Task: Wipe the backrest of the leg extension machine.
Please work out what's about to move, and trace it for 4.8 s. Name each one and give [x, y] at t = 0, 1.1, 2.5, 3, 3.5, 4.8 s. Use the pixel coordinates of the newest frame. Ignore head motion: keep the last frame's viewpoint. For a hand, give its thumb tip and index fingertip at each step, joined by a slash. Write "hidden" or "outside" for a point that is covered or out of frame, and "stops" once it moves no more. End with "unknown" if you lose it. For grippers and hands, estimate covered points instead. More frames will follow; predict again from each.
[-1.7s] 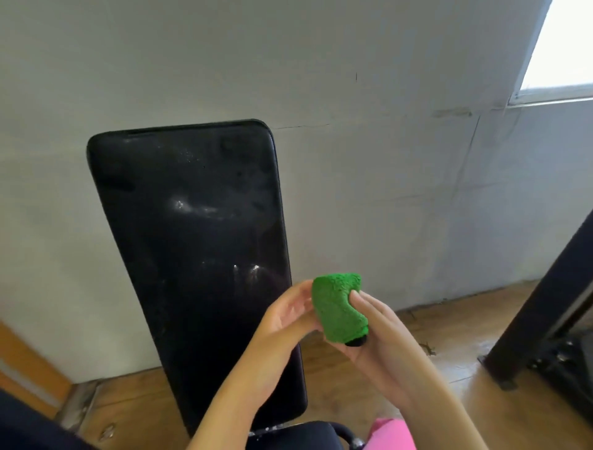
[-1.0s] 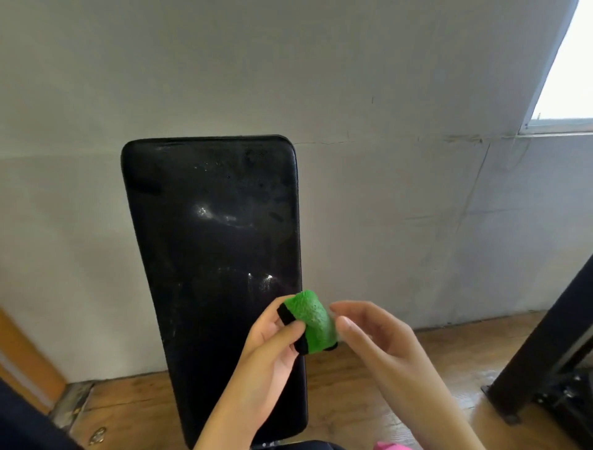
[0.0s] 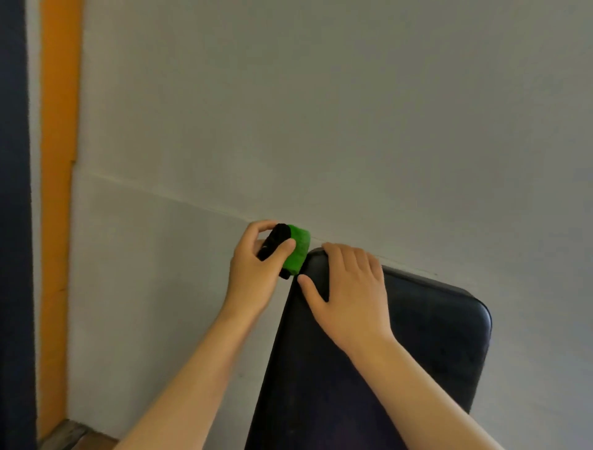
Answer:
green and black sponge: [287, 250] [293, 244] [278, 282] [255, 361] [273, 288] [250, 370]
left hand: [291, 241]/[285, 226] [299, 235]/[291, 233] [284, 270]/[279, 273] [266, 348]/[262, 349] [286, 277]/[274, 279] [263, 361]/[257, 362]
right hand: [302, 274]/[323, 252] [302, 273]/[329, 254] [302, 270]/[331, 252] [302, 269]/[331, 252] stops

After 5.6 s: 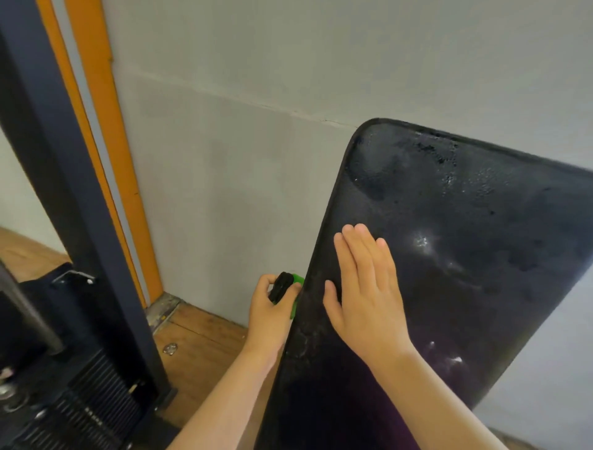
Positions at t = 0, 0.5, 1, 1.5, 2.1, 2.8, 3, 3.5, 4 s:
green and black sponge: [287, 291] [296, 268] [282, 307] [275, 338] [281, 314] [292, 279] [289, 295] [273, 344] [269, 354]
left hand: [298, 281]/[295, 279] [307, 260]/[302, 256] [290, 296]/[288, 289] [284, 330]/[280, 326] [289, 306]/[289, 303] [300, 272]/[300, 269] [298, 286]/[300, 285] [283, 337]/[281, 333] [280, 347]/[279, 343]

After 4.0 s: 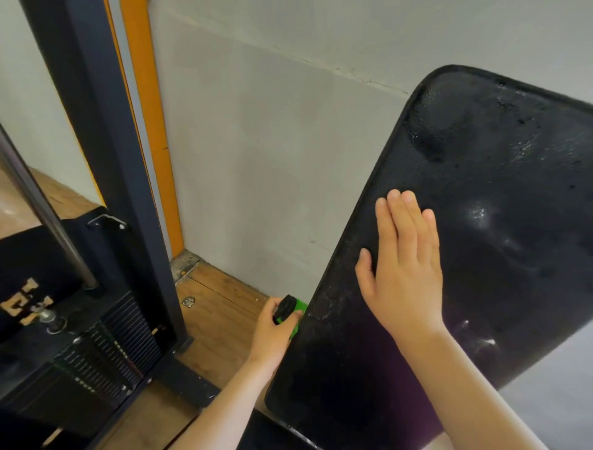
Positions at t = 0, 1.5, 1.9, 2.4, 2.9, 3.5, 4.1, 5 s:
green and black sponge: [290, 314] [279, 337] [281, 330] [262, 376] [264, 370] [258, 388] [246, 405] [282, 433]
left hand: [301, 308]/[300, 305] [288, 335]/[286, 326] [284, 330]/[287, 320] [268, 378]/[268, 368] [269, 376]/[269, 365] [262, 390]/[267, 377] [251, 410]/[245, 407] [288, 432]/[284, 437]
right hand: [372, 237]/[390, 193] [339, 351]/[345, 318] [339, 352]/[345, 318] [339, 352]/[345, 319] [338, 352]/[345, 319] [337, 353]/[343, 321] [342, 358]/[345, 319] [407, 425]/[401, 379]

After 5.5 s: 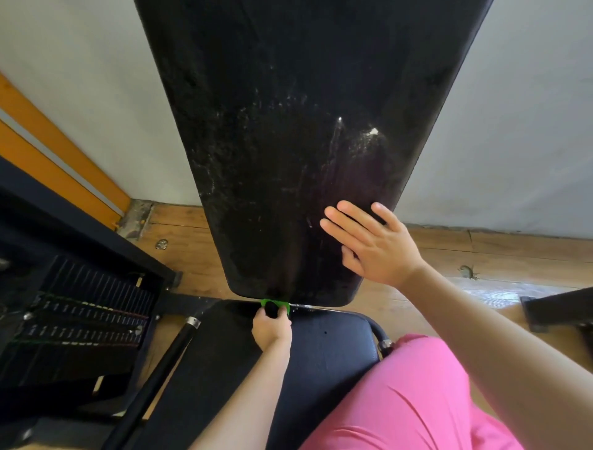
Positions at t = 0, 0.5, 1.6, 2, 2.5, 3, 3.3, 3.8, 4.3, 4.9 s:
green and black sponge: [274, 308] [297, 312] [316, 313] [278, 303] [352, 272] [435, 281] [483, 282] [488, 202] outside outside
left hand: [282, 307]/[276, 308] [304, 310]/[299, 314] [317, 313]/[315, 312] [277, 304]/[273, 299] [345, 280]/[352, 260] [420, 266]/[413, 224] [499, 243]/[489, 229] [561, 240]/[505, 178] outside outside
right hand: [347, 235]/[322, 210] [345, 235]/[321, 211] [347, 236]/[323, 213] [352, 248]/[326, 214] [394, 232]/[378, 221] [491, 255]/[440, 235] [543, 234]/[504, 261] [526, 213]/[467, 161] outside outside

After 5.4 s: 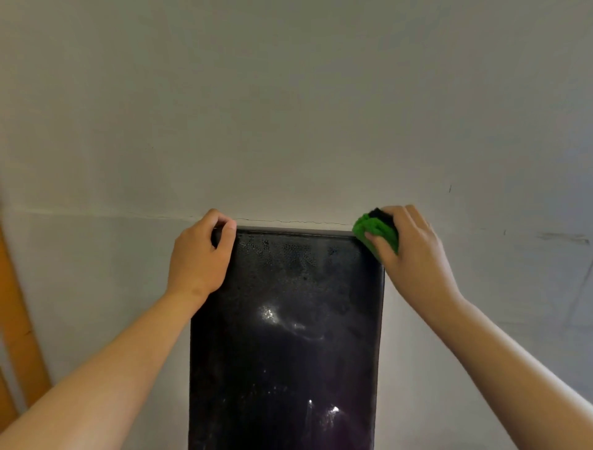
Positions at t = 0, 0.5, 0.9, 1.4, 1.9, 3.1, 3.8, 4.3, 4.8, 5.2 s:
green and black sponge: [375, 232] [345, 314] [350, 236] [331, 299] [330, 230] [297, 277] [267, 282] [252, 233] [233, 242] [213, 264]
left hand: [230, 221]/[232, 230] [229, 221]/[231, 231] [227, 220]/[230, 229] [227, 220]/[230, 230] [226, 220]/[230, 230] [204, 226]/[208, 223] [194, 245]/[206, 269] [194, 250]/[209, 263] [190, 271]/[208, 293] [183, 273]/[208, 291]
right hand: [367, 233]/[373, 216] [338, 323]/[341, 304] [338, 232]/[350, 211] [322, 307]/[327, 283] [319, 229]/[329, 214] [291, 286]/[291, 256] [261, 293]/[259, 265] [242, 238]/[246, 216] [225, 244]/[228, 222] [207, 271]/[207, 250]

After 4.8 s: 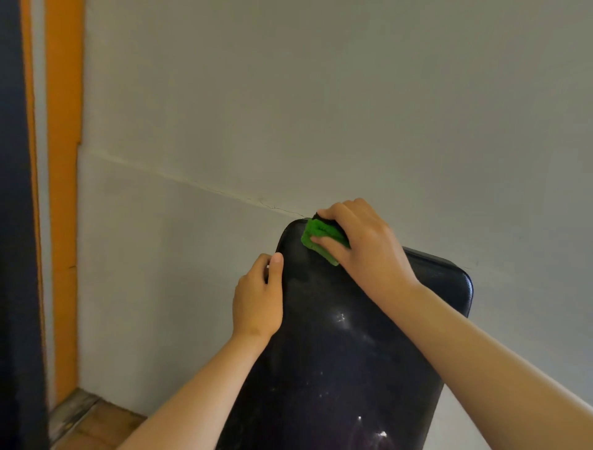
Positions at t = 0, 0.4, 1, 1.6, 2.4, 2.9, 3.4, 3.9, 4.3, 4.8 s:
green and black sponge: [323, 238] [299, 253] [285, 229] [318, 224] [339, 239] [295, 299] [318, 294] [355, 266] [316, 336] [363, 296]
left hand: [278, 255]/[281, 280] [262, 254]/[277, 278] [268, 299]/[275, 314] [260, 300]/[268, 322] [254, 315]/[262, 342] [255, 312]/[264, 339] [254, 314]/[262, 342] stops
right hand: [316, 237]/[323, 216] [292, 259]/[297, 239] [278, 235]/[285, 217] [310, 222]/[321, 206] [333, 238]/[345, 222] [291, 296]/[299, 275] [313, 299]/[321, 278] [349, 266]/[361, 246] [319, 353]/[319, 322] [361, 301]/[370, 280]

